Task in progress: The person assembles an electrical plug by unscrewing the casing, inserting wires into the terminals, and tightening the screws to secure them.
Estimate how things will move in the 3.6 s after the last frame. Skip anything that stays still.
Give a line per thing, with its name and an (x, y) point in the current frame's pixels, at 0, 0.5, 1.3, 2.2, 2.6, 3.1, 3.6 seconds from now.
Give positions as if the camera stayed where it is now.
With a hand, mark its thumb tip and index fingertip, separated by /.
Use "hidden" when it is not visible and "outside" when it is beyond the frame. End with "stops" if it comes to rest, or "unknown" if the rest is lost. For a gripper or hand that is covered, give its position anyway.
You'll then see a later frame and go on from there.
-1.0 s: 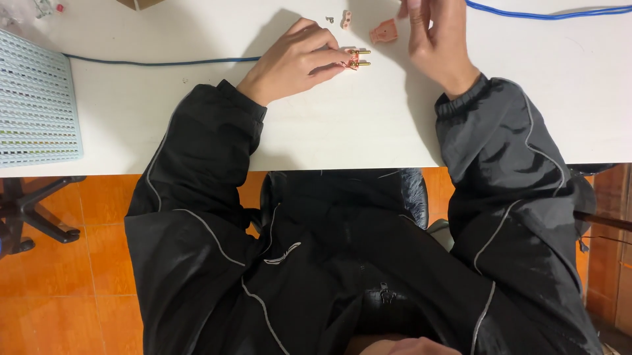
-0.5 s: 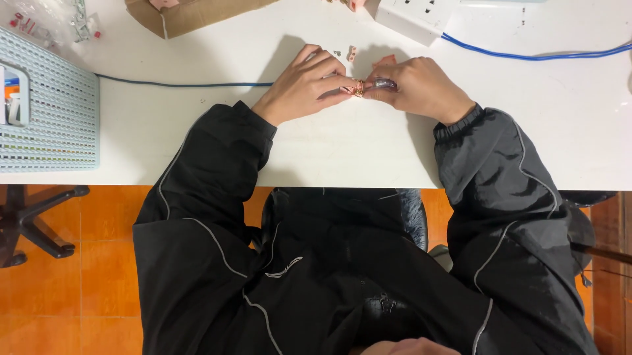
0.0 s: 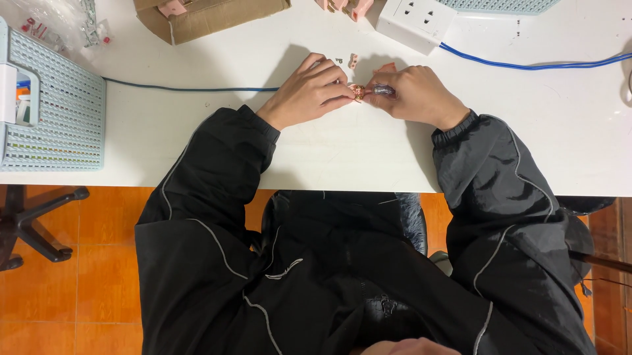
small screwdriver with clear handle: (380, 90) (381, 88) (384, 82) (384, 82) (377, 86) (380, 88) (385, 75)
brass plug pin: hidden hidden hidden hidden hidden (351, 84) (355, 65)
left hand: (352, 97)/(351, 96) (351, 96)/(351, 95) (350, 94)/(348, 95) (350, 84)/(347, 91) (349, 85)/(346, 91) (347, 83)/(344, 86) (359, 72)/(351, 71)
right hand: (366, 101)/(370, 91) (366, 98)/(369, 93) (364, 95)/(364, 92) (356, 87)/(357, 80) (354, 88)/(352, 82) (355, 88)/(355, 78) (369, 73)/(360, 65)

